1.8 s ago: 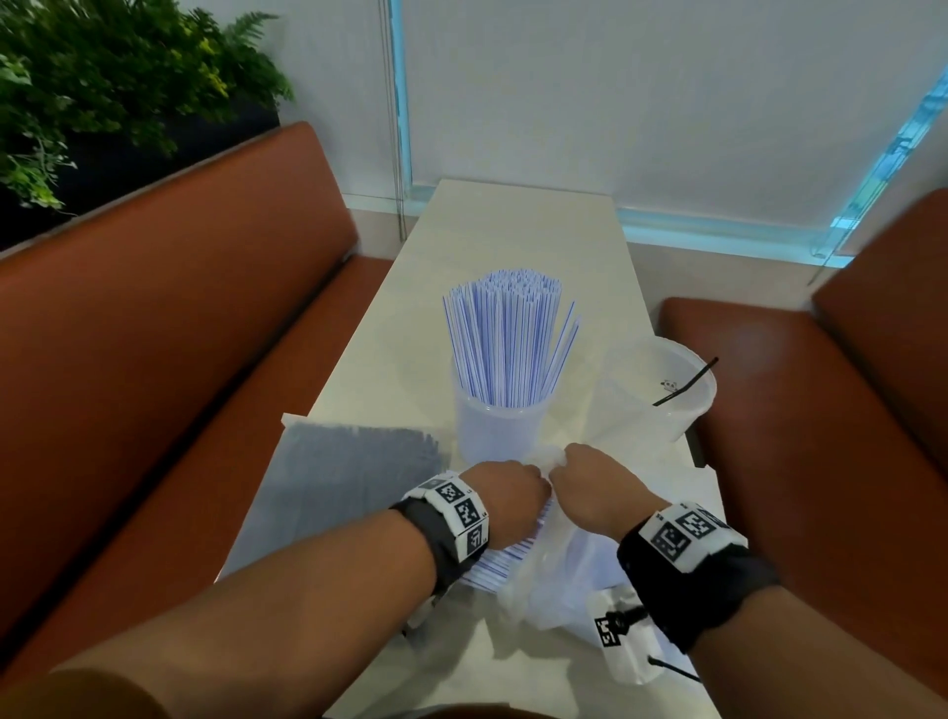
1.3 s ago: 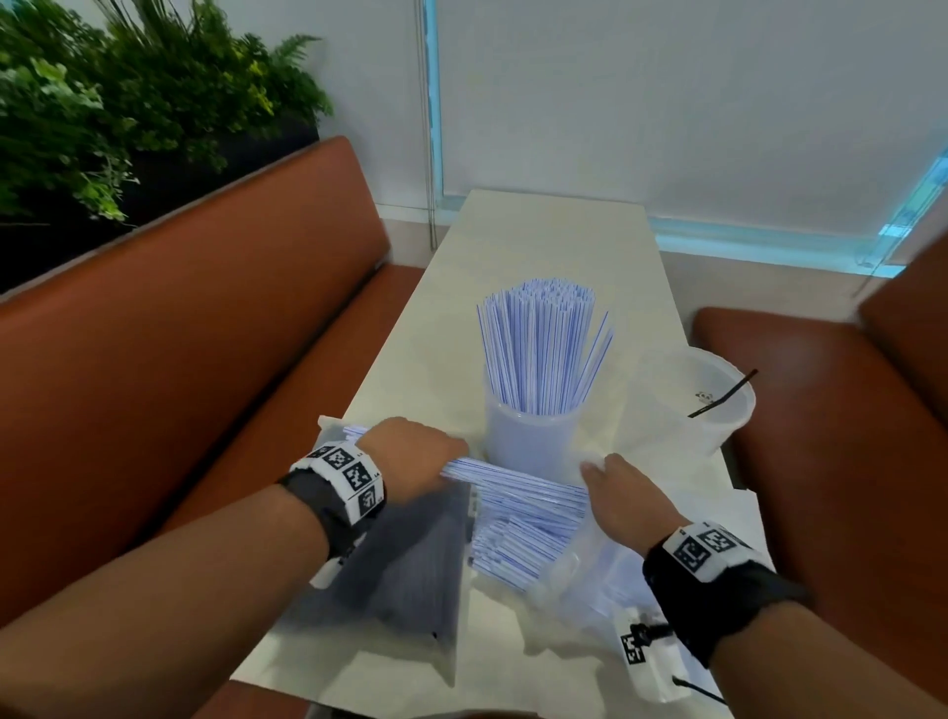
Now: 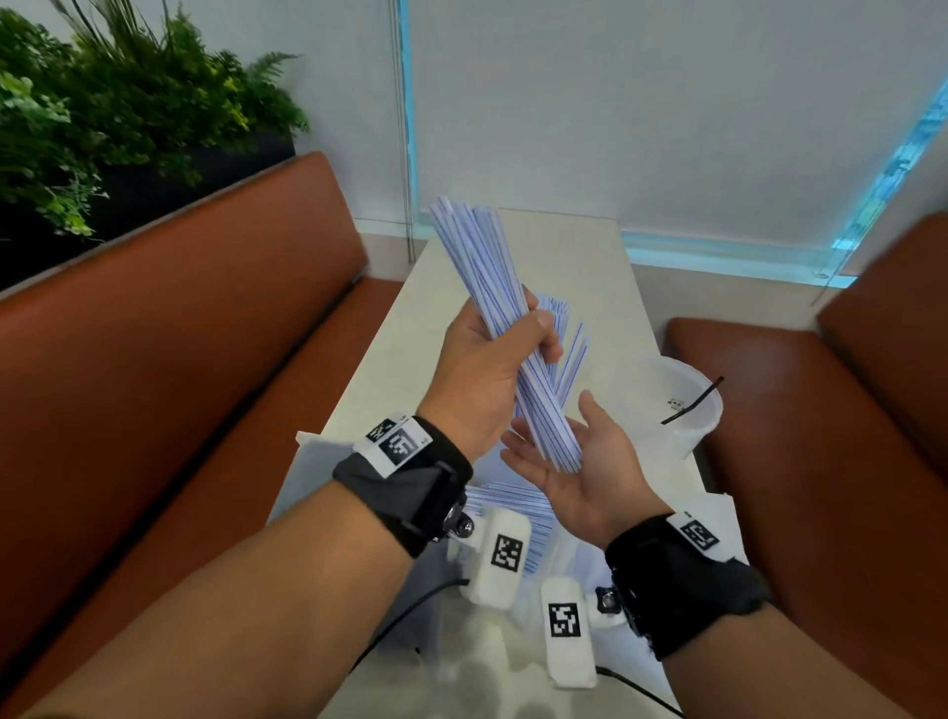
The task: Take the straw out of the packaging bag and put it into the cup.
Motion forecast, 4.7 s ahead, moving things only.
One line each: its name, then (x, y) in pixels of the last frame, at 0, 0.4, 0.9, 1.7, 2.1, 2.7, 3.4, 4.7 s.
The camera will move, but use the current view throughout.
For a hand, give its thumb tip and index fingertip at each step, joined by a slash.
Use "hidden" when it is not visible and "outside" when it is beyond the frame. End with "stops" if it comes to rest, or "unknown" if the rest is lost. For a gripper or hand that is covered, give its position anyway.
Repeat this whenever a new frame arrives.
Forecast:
bundle of blue-striped straws: (508, 334) (494, 319) (453, 266) hidden hidden hidden hidden hidden
left hand: (541, 314)/(532, 311) (529, 317)/(520, 304) (469, 237)/(458, 232) (522, 332)/(457, 263) (548, 319)/(524, 284) (505, 323)/(490, 301) (547, 519)/(544, 504) (493, 468)/(496, 449)
right hand: (583, 393)/(527, 417) (522, 406)/(513, 400) (512, 440)/(524, 398) (515, 437)/(525, 441) (514, 436)/(524, 438) (543, 448)/(561, 446) (574, 485)/(580, 497) (586, 407)/(553, 424)

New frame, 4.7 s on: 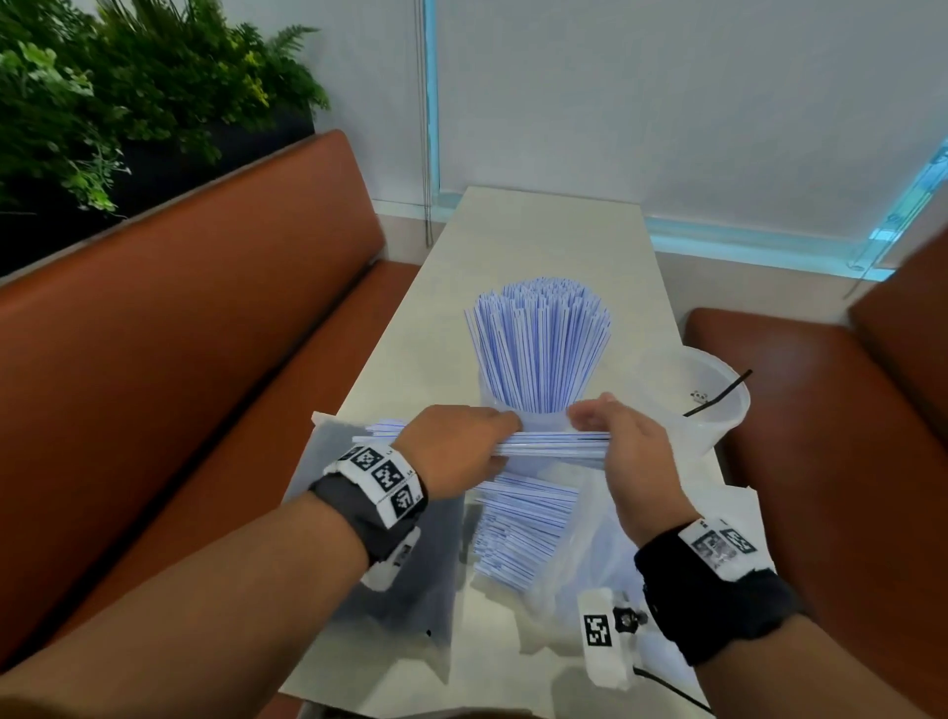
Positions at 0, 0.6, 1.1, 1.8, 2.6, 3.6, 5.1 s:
bundle of blue-striped straws: (492, 442) (513, 317) (515, 306) (483, 304) hidden hidden hidden
left hand: (508, 454)/(512, 436) (548, 279)/(538, 280) (545, 289)/(534, 287) (492, 260)/(490, 262) (553, 308)/(530, 266) (552, 497)/(544, 491) (435, 466)/(449, 451)
right hand: (607, 396)/(572, 412) (627, 391)/(573, 403) (566, 382)/(544, 381) (527, 429)/(539, 422) (529, 424)/(540, 419) (566, 481)/(593, 484) (626, 406)/(594, 419)

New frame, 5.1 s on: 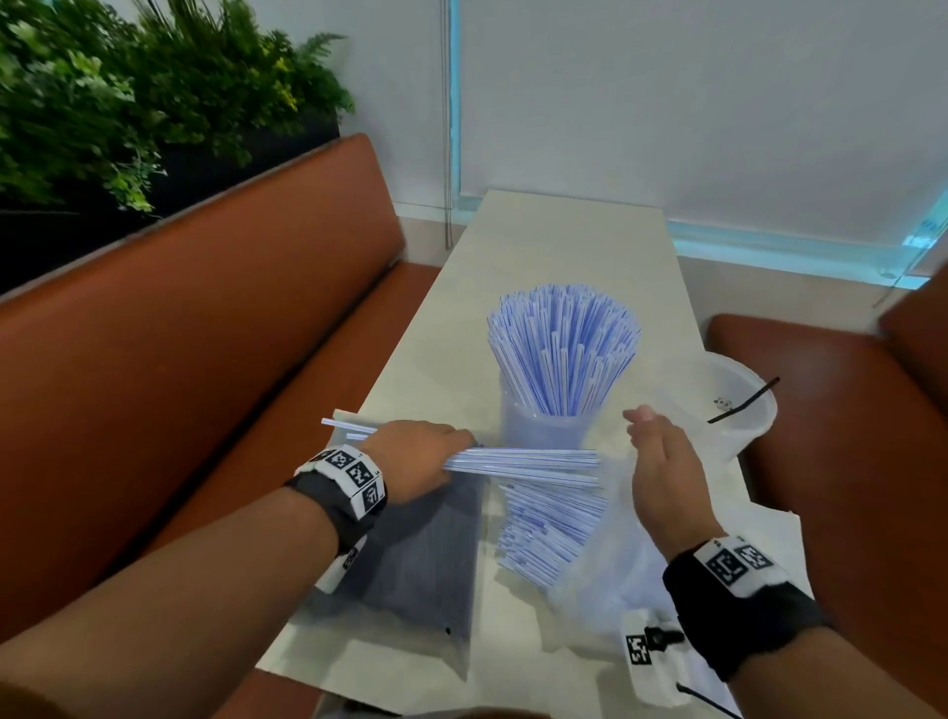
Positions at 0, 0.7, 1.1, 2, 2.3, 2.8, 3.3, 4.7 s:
bundle of blue-striped straws: (465, 458) (565, 398) (553, 347) (523, 303) (519, 297) hidden hidden hidden
left hand: (456, 466)/(470, 451) (599, 413)/(591, 402) (590, 326)/(582, 314) (538, 259)/(527, 252) (535, 253)/(525, 255) (573, 283)/(523, 212) (638, 314)/(629, 243) (614, 325)/(563, 259)
right hand: (650, 410)/(617, 423) (650, 403)/(596, 425) (631, 410)/(568, 425) (563, 442)/(570, 407) (562, 426)/(574, 423) (561, 426)/(574, 421) (569, 430)/(573, 421) (562, 425)/(577, 422)

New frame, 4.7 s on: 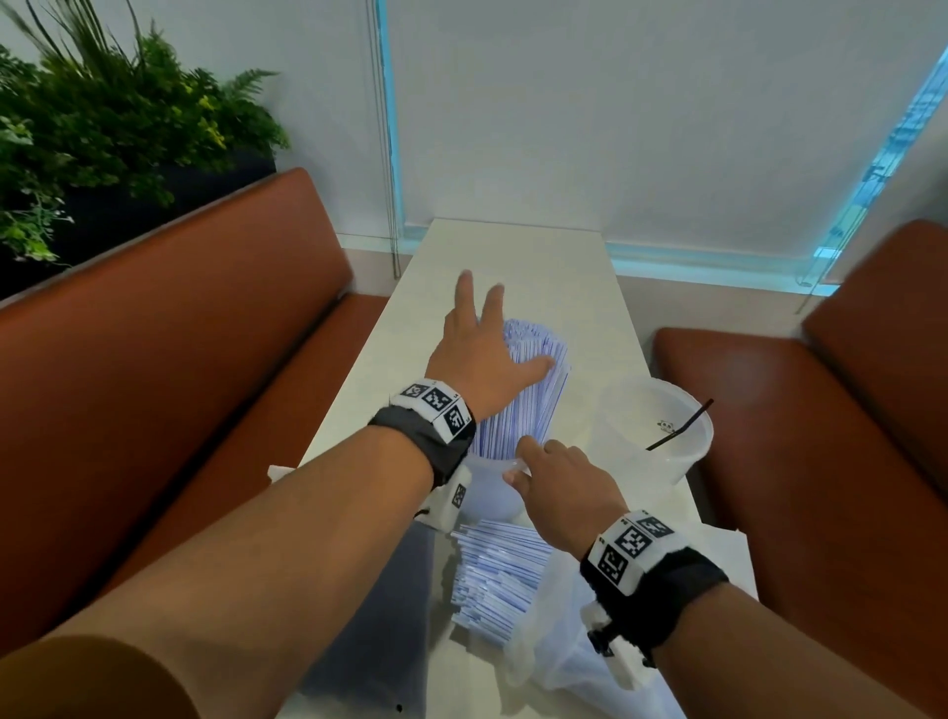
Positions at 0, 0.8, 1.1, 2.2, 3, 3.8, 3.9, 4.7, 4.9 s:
clear plastic bag of straws: (548, 614) (548, 614) (555, 634) (560, 621) (554, 626) stops
bundle of blue-striped straws: hidden hidden hidden (420, 521) (465, 502) (488, 394) (486, 394) (439, 333) (448, 349)
left hand: (551, 361)/(498, 296) (506, 358)/(485, 336) (522, 554)/(519, 554) (409, 523)/(411, 518) (512, 508)/(518, 494) (521, 383)/(511, 376) (520, 391)/(510, 383) (444, 282)/(429, 286) (454, 295)/(443, 302)
right hand: (509, 465)/(523, 461) (535, 513)/(583, 509) (568, 526)/(572, 534) (569, 512)/(557, 494) (600, 450)/(555, 474) (543, 454)/(519, 456) (492, 502)/(496, 485) (510, 465)/(515, 443) (510, 465)/(518, 457)

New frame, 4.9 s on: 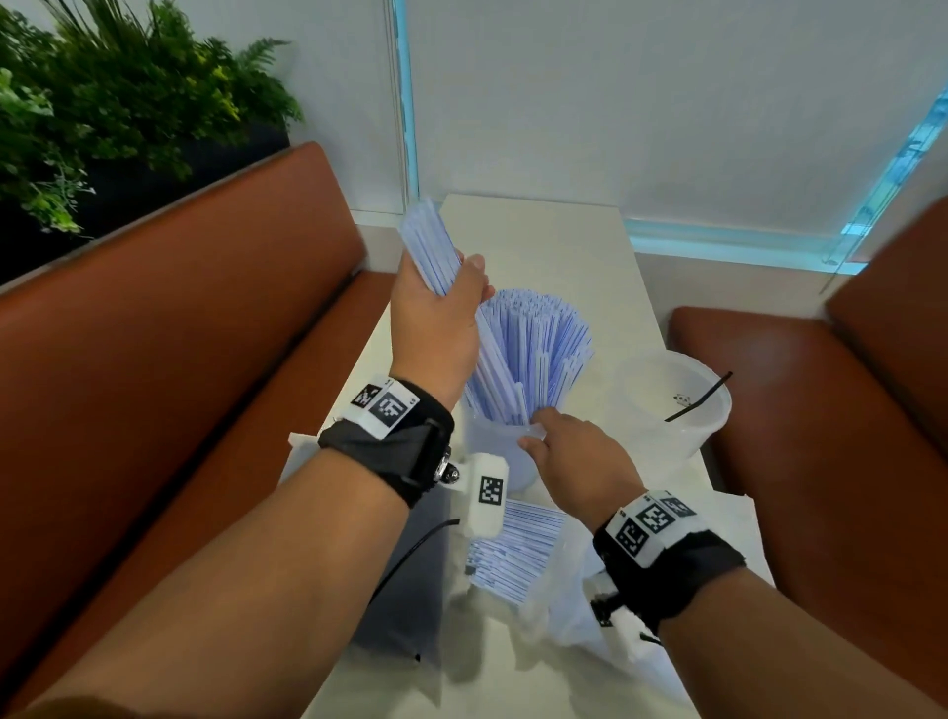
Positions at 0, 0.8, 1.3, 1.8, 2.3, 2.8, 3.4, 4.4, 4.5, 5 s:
clear plastic bag of straws: (563, 586) (563, 586) (563, 586) (563, 586) (575, 589) (580, 587) (556, 620) stops
bundle of blue-striped straws: hidden hidden hidden hidden hidden (502, 508) (457, 473) (475, 476) (480, 470) (519, 357)
left hand: (473, 259)/(462, 266) (555, 330)/(532, 291) (533, 340)/(512, 293) (567, 422)/(540, 433) (535, 537)/(544, 524) (505, 508)/(511, 504) (436, 489)/(445, 477) (476, 488)/(478, 472) (484, 480)/(486, 460) (559, 335)/(545, 333)
right hand: (526, 433)/(533, 426) (525, 433)/(536, 428) (526, 433)/(537, 432) (561, 499)/(598, 506) (581, 485)/(590, 502) (580, 487)/(583, 467) (580, 418)/(551, 429) (585, 432)/(559, 448) (601, 434)/(575, 444) (604, 417)/(542, 440)

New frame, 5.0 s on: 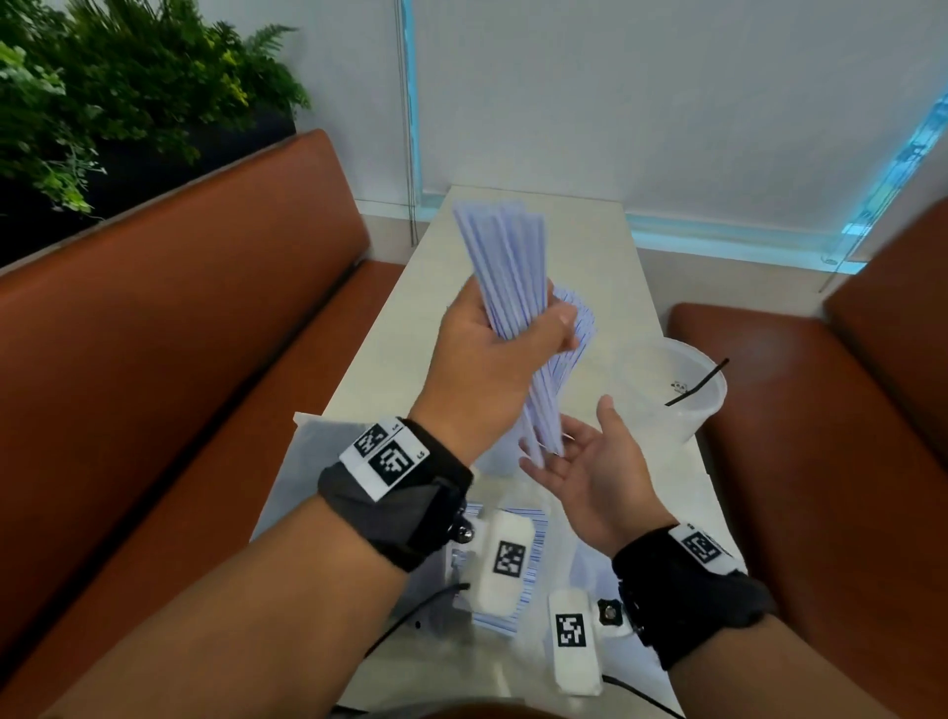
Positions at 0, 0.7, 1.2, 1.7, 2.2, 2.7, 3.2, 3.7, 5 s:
bundle of blue-striped straws: (523, 329) (510, 335) (479, 302) (484, 276) hidden hidden hidden hidden hidden
left hand: (562, 309)/(549, 307) (543, 316)/(531, 308) (498, 254)/(489, 253) (496, 223)/(486, 220) (540, 302)/(486, 244) (573, 342)/(557, 281) (551, 346)/(530, 293) (553, 540)/(553, 516) (410, 464)/(429, 446)
right hand: (602, 397)/(542, 419) (504, 441)/(525, 450) (537, 461)/(530, 402) (524, 414)/(532, 412) (525, 414)/(536, 413) (526, 416)/(527, 407) (523, 461)/(558, 453) (571, 471)/(575, 485) (600, 407)/(572, 417)

